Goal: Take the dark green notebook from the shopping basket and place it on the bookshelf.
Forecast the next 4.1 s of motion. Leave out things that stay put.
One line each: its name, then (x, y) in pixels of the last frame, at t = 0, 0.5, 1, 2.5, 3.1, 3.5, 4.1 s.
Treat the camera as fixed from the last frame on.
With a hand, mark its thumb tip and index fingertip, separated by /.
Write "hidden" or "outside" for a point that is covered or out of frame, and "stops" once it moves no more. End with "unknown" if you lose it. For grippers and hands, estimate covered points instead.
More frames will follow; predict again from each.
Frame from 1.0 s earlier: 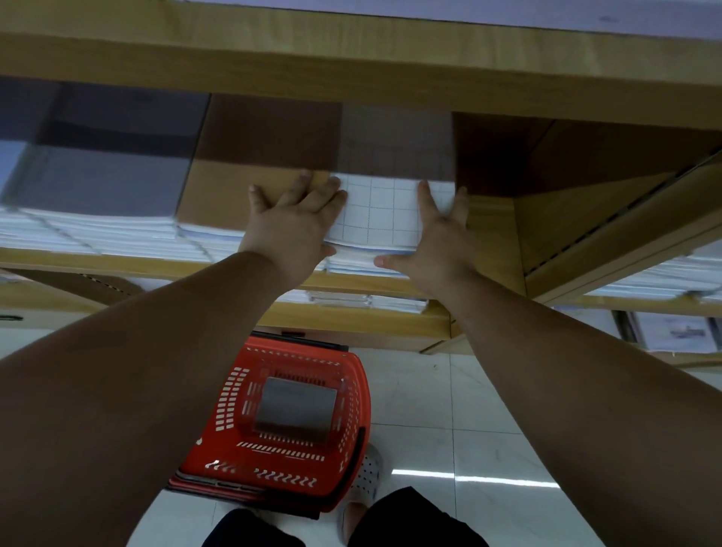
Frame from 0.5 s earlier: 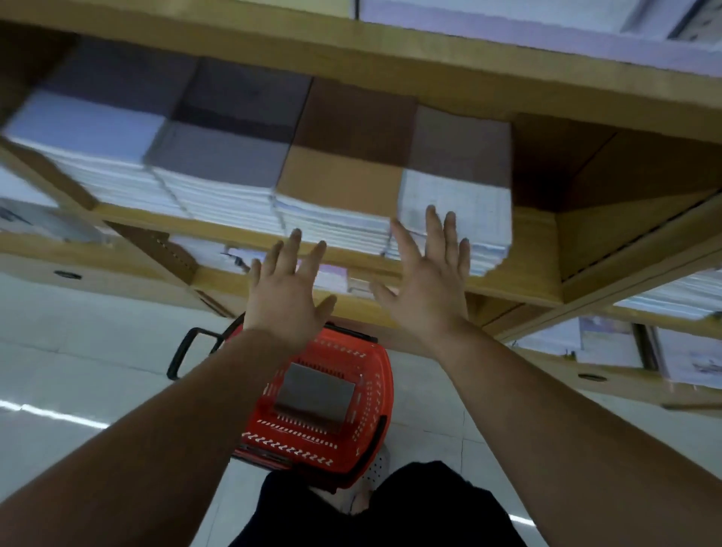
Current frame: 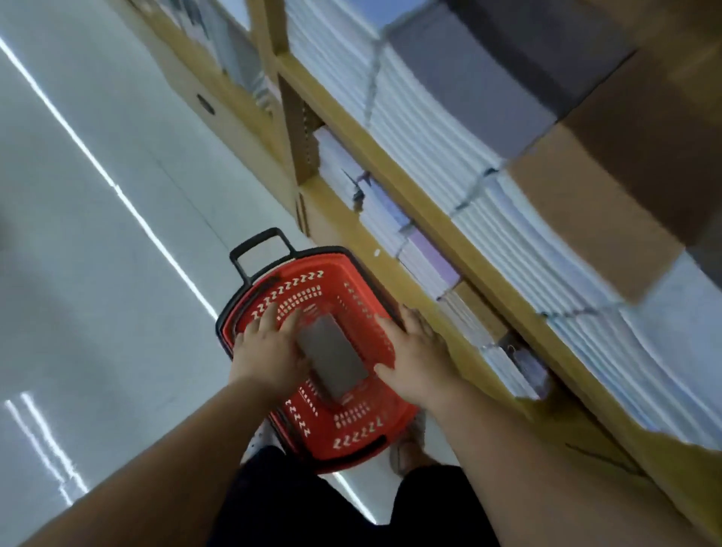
dark green notebook: (333, 355) (333, 355) (324, 354) (365, 329) outside outside outside
left hand: (315, 356)/(297, 302) (324, 362)/(309, 347) (326, 363)/(308, 355) (327, 314)/(323, 210) (710, 344)/outside (627, 344)/(691, 269) (632, 317)/(685, 241)
right hand: (375, 362)/(379, 309) (344, 360)/(342, 334) (332, 363)/(340, 342) (419, 330)/(437, 284) outside outside (658, 332)/outside

